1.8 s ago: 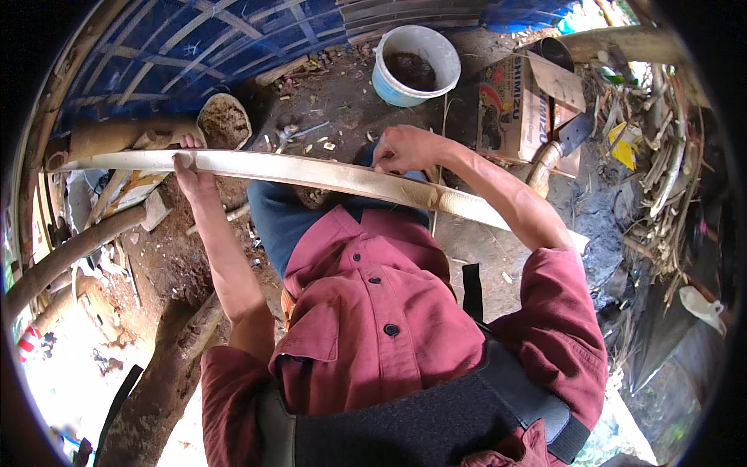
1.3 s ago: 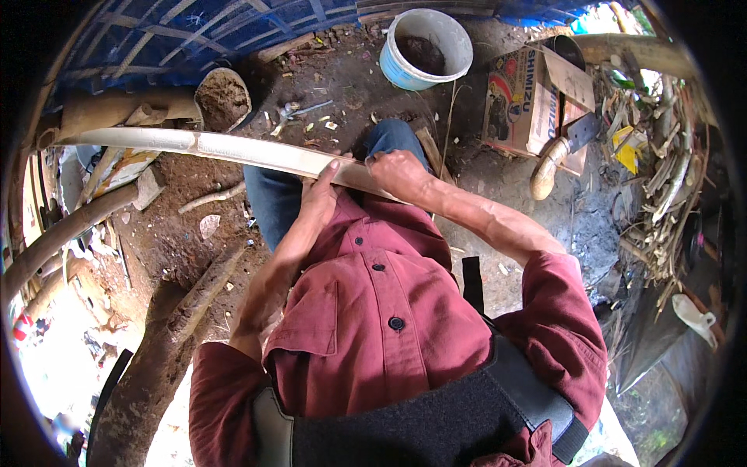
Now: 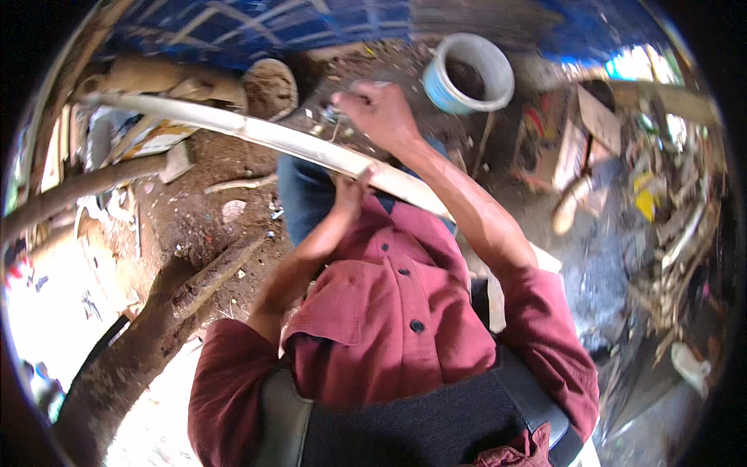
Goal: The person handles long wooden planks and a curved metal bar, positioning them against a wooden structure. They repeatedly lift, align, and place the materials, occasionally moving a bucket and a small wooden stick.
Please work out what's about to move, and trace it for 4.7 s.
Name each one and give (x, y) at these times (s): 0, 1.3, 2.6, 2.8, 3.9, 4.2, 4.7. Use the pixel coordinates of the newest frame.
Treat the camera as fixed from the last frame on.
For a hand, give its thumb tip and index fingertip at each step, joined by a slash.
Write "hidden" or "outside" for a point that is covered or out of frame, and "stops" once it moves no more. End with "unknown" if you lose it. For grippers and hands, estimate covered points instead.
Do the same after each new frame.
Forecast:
long split bamboo slat: (306, 146) (227, 103) (280, 118) (271, 116) (266, 107) (292, 108) (291, 161)
left hand: (374, 169)/(370, 164) (257, 100)/(281, 97) (331, 133)/(346, 130) (370, 141)/(382, 139) (386, 184)/(408, 184) (366, 153)/(385, 158) (411, 289)/(463, 272)
right hand: (341, 104)/(361, 112) (441, 203)/(438, 180) (564, 229)/(585, 216) (580, 222)/(600, 219) (582, 266)/(601, 250) (584, 244)/(591, 230) (671, 376)/(674, 379)

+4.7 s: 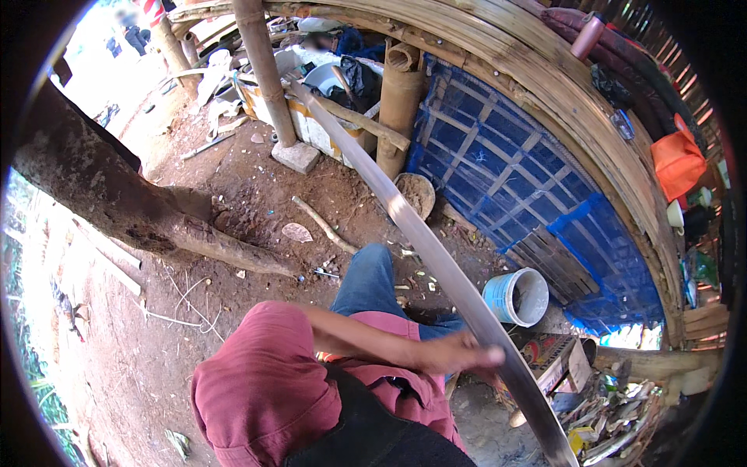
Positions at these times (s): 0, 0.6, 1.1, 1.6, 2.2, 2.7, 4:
long split bamboo slat: (430, 251) (421, 221) (364, 163) (366, 130) (352, 88) (364, 81) (347, 140)
left hand: (499, 354)/(513, 365) (367, 181)/(400, 184) (292, 116)/(308, 108) (254, 61)/(262, 61) (229, 36)/(242, 34) (234, 27)/(245, 29) (273, 87)/(298, 85)
right hand: outside (586, 424)/(602, 416) (398, 221)/(396, 166) (504, 265)/(519, 209) (454, 149)/(451, 109) (471, 136)/(464, 96) (430, 239)/(436, 182)

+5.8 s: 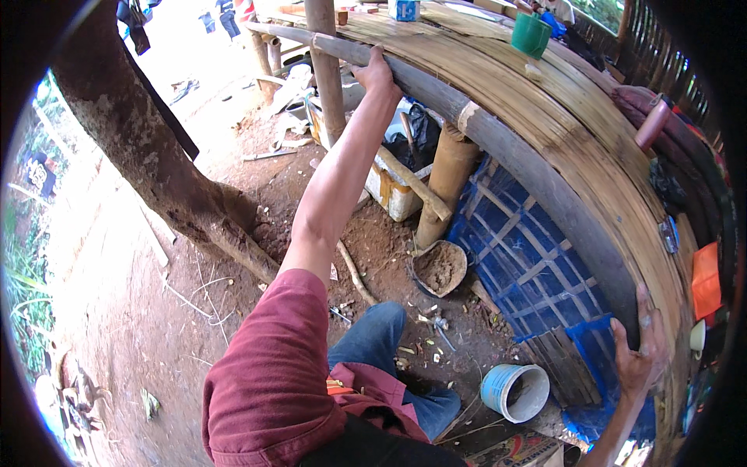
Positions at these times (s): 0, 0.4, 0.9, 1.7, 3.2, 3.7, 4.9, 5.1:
long split bamboo slat: (473, 120) (473, 122) (463, 100) (457, 98) (453, 121) (450, 118) (431, 113) (431, 115)
left hand: (377, 46)/(362, 52) (372, 46)/(362, 53) (361, 36)/(353, 47) (352, 39)/(369, 43) (339, 47)/(357, 55) (344, 47)/(361, 55) (328, 42)/(314, 49) (322, 42)/(312, 50)
right hand: (620, 321)/(643, 281) (617, 315)/(641, 275) (619, 283)/(639, 239) (609, 278)/(629, 236) (588, 290)/(612, 241) (518, 194)/(513, 141) (511, 193)/(504, 146) (507, 196)/(503, 150)

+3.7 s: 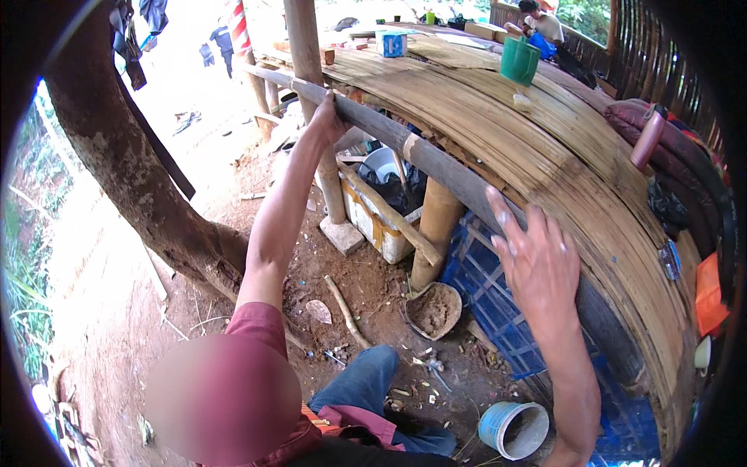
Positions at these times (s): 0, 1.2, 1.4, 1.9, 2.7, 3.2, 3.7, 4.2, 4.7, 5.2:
long split bamboo slat: (434, 163) (415, 159) (416, 161) (403, 147) (411, 165) (397, 174) (403, 264) (373, 304) (429, 382) (537, 424)
left hand: (330, 89)/(348, 96) (316, 83)/(304, 89) (309, 83)/(302, 91) (302, 90)/(298, 92) (316, 91)/(305, 90) (311, 94)/(298, 93) (325, 160)/(328, 166) (347, 433)/(330, 391) (399, 376)/(430, 350) (464, 369)/(487, 354)
right hand: (503, 246)/(496, 191) (495, 246)/(487, 196) (492, 249)/(487, 199) (493, 241)/(488, 194) (483, 247)/(481, 207) (488, 277)/(487, 235) (488, 388)/(499, 353) (446, 423)/(455, 411) (443, 430)/(446, 424) (562, 430)/(565, 444)

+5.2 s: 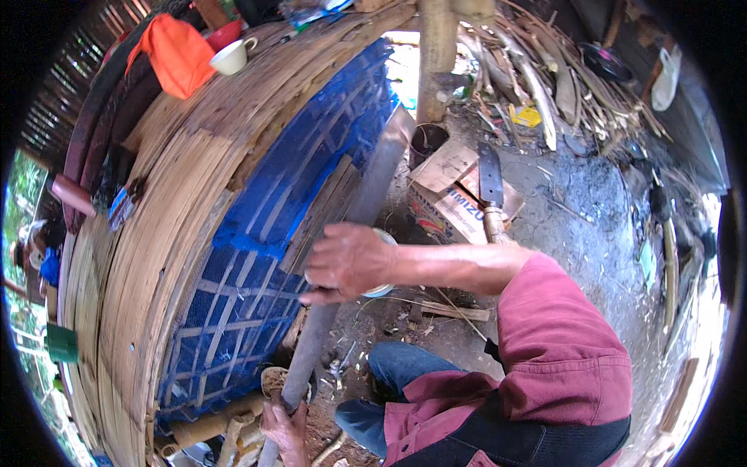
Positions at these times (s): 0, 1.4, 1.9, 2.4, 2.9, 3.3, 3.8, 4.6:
long split bamboo slat: (324, 309) (375, 318) (390, 347) (377, 370) (372, 329) (371, 310) (340, 264) (239, 244)
machete with wooden handle: (491, 193) (429, 276) (447, 216) (487, 183) (495, 208) stops
left hand: (302, 399)/(277, 391) (378, 336)/(373, 349) (381, 404)/(375, 398) (353, 452)/(331, 439) (356, 419)/(352, 416) (332, 422)/(312, 383) (310, 424)/(310, 422) (210, 425)/(170, 408)
right hand: (311, 302)/(332, 277) (477, 303)/(479, 287) (487, 237)/(489, 224) (505, 214)/(513, 205) (485, 238)/(480, 230) (401, 230)/(383, 234) (369, 112)/(363, 124) (343, 47)/(368, 53)

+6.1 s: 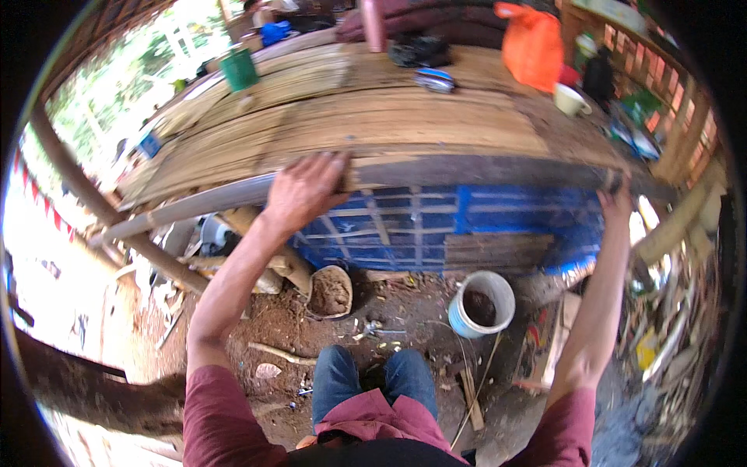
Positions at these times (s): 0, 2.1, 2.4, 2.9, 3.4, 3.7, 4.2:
long split bamboo slat: (373, 174) (404, 286) (430, 281) (436, 253) (416, 146) (381, 139) (356, 123)
left hand: (343, 195)/(344, 152) (618, 429)/(641, 383) (659, 419)/(677, 381) (664, 433)/(675, 410) (669, 389)/(678, 372) (649, 316)/(652, 298) (546, 174)/(538, 164)

